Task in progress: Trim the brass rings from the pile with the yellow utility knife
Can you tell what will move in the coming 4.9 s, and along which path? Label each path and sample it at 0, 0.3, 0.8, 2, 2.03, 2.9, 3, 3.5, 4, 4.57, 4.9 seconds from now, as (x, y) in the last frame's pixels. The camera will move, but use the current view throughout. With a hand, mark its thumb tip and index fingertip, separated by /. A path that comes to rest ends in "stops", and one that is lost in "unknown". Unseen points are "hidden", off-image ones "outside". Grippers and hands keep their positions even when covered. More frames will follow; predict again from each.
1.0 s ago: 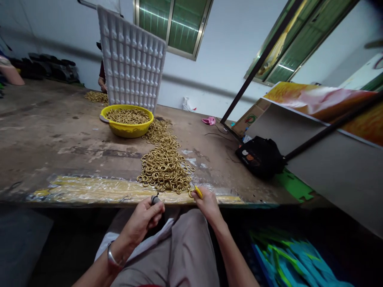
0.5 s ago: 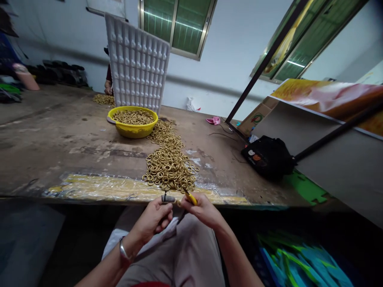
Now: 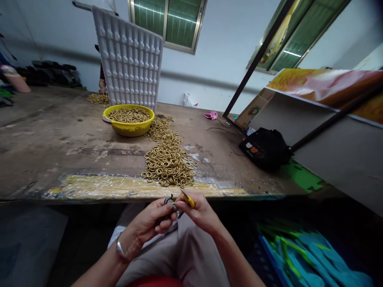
yellow utility knife: (190, 201) (187, 207) (182, 200) (185, 191) (185, 192) (194, 184) (198, 178) (190, 162) (183, 191) (180, 200) (192, 180)
brass ring: (175, 207) (175, 204) (171, 197) hidden hidden hidden hidden hidden hidden hidden hidden
brass ring: hidden hidden hidden (170, 193) (170, 194) (174, 204) (170, 199) hidden hidden hidden hidden
brass ring: hidden hidden hidden hidden hidden hidden hidden hidden (169, 189) (171, 198) (174, 203)
left hand: (174, 205)/(176, 210) (175, 206)/(173, 210) (177, 209)/(173, 214) (169, 197)/(172, 196) (170, 198)/(172, 197) (174, 207)/(168, 214) (171, 202)/(166, 211) (159, 192)/(161, 201) (168, 194)/(171, 194) (176, 199)/(171, 202) (176, 207)/(169, 211)
right hand: (177, 202)/(180, 209) (182, 205)/(180, 211) (194, 200)/(189, 200) (174, 188)/(176, 191) (174, 189)/(175, 192) (197, 188)/(193, 190) (197, 179)/(196, 182) (188, 165)/(190, 169) (173, 186)/(174, 189) (187, 202)/(180, 203) (198, 184)/(194, 185)

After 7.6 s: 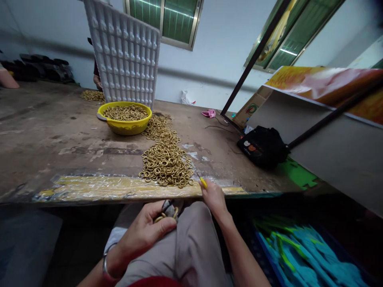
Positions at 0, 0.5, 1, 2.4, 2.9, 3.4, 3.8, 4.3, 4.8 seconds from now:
yellow utility knife: (203, 183) (196, 179) (186, 193) (195, 170) (199, 165) (210, 179) (200, 193) (187, 201) (184, 201)
brass ring: hidden hidden hidden hidden hidden hidden (185, 192) (176, 195) (178, 195)
handful of brass rings: (160, 218) (153, 211) hidden hidden hidden hidden hidden hidden hidden
left hand: (175, 214)/(166, 221) (161, 197)/(161, 203) (171, 203)/(173, 203) (158, 222)/(156, 220) unknown
right hand: (202, 184)/(200, 187) (193, 181)/(197, 185) (174, 191)/(179, 195) (193, 171)/(195, 175) (199, 169)/(198, 168) (198, 172)/(201, 173) (186, 188)/(186, 187) (183, 199)/(180, 204) (189, 200)/(182, 200)

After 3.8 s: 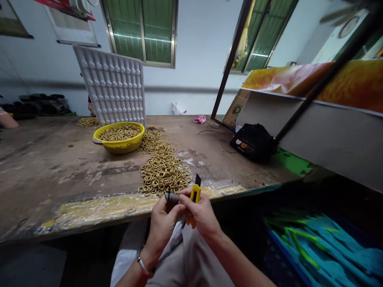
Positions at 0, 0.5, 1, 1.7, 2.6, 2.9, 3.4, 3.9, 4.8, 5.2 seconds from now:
yellow utility knife: (194, 198) (185, 208) (184, 210) (187, 180) (197, 187) (195, 191) (191, 194) (199, 206) (197, 195) (180, 194)
brass ring: (180, 199) (174, 204) (175, 204) hidden hidden hidden hidden hidden hidden hidden
brass ring: hidden hidden hidden hidden (186, 194) (185, 196) (182, 206) (185, 209) hidden hidden
left hand: (185, 205)/(181, 201) (173, 204)/(173, 210) (174, 206)/(172, 214) (170, 205)/(168, 210) (184, 197)/(185, 199) (188, 197)/(184, 200) (186, 208)/(181, 216) (186, 213)/(184, 220) (182, 216)/(178, 229) (174, 209)/(174, 217)
right hand: (180, 195)/(181, 195) (181, 208)/(179, 212) (189, 207)/(182, 209) (186, 183)/(187, 185) (186, 186)/(190, 190) (184, 193)/(184, 194) (180, 198)/(186, 206) (189, 207)/(192, 215) (196, 195)/(196, 198) (185, 196)/(184, 196)

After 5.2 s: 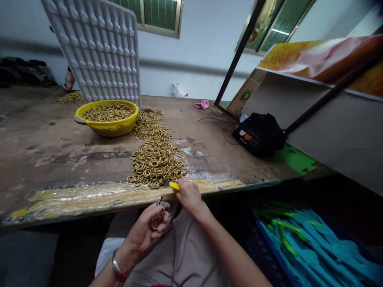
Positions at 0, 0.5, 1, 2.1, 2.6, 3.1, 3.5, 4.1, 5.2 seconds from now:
yellow utility knife: (174, 186) (197, 187) (194, 199) (185, 201) (193, 218) (186, 235) (187, 214) (172, 184) (184, 217)
brass ring: hidden (177, 189) (181, 196) (171, 213) (174, 226) (174, 231) (168, 237) hidden hidden
handful of brass rings: (157, 221) hidden hidden hidden hidden hidden hidden (149, 236) (150, 221)
left hand: (164, 205)/(164, 213) (172, 190)/(171, 193) (182, 198)/(180, 205) (170, 216)/(170, 220) (172, 226)/(174, 229) (173, 235)/(170, 237) (172, 254)/(166, 254) (155, 218)/(157, 226) (166, 218)/(165, 222)
right hand: (179, 188)/(178, 188) (183, 184)/(183, 188) (186, 197)/(183, 202) (171, 206)/(175, 214) (177, 223)/(177, 226) (188, 236)/(176, 231) (199, 217)/(193, 217) (176, 185)/(174, 186) (182, 216)/(175, 217)

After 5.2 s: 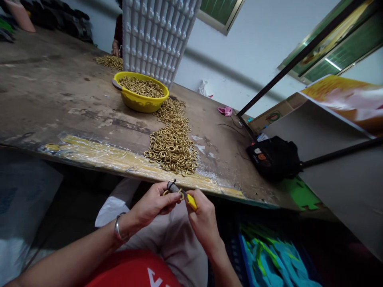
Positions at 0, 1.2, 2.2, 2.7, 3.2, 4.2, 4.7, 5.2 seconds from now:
yellow utility knife: (191, 201) (194, 201) (197, 200) (191, 210) (187, 204) (191, 193) (192, 204) (182, 201)
brass ring: hidden (176, 195) (181, 208) (179, 202) (178, 196) hidden hidden hidden
handful of brass rings: (166, 193) (162, 200) (166, 203) (163, 201) (164, 201) (156, 210) (163, 200) (163, 196)
left hand: (182, 195)/(177, 199) (177, 203)/(173, 200) (181, 211)/(177, 214) (180, 205)/(172, 210) (178, 204)/(174, 209) (172, 193)/(175, 193) (178, 202)/(174, 202) (178, 197)/(172, 200)
right hand: (189, 200)/(183, 198) (178, 199)/(179, 201) (181, 200)/(183, 210) (188, 209)/(184, 209) (191, 200)/(187, 201) (181, 187)/(181, 191) (180, 195)/(179, 200) (187, 201)/(180, 199)

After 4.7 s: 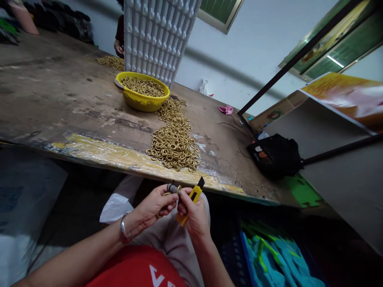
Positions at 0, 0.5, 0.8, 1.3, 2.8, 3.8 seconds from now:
yellow utility knife: (193, 199) (184, 197) (197, 183) (191, 169) (200, 175) (200, 176)
left hand: (181, 197)/(176, 197) (180, 191)/(174, 195) (177, 201)/(171, 202) (152, 197)/(148, 198) (176, 192)/(171, 196) (173, 193)/(173, 186)
right hand: (182, 190)/(181, 195) (189, 197)/(182, 195) (202, 190)/(199, 191) (190, 170)/(193, 174) (202, 180)/(200, 181) (188, 172)/(192, 179)

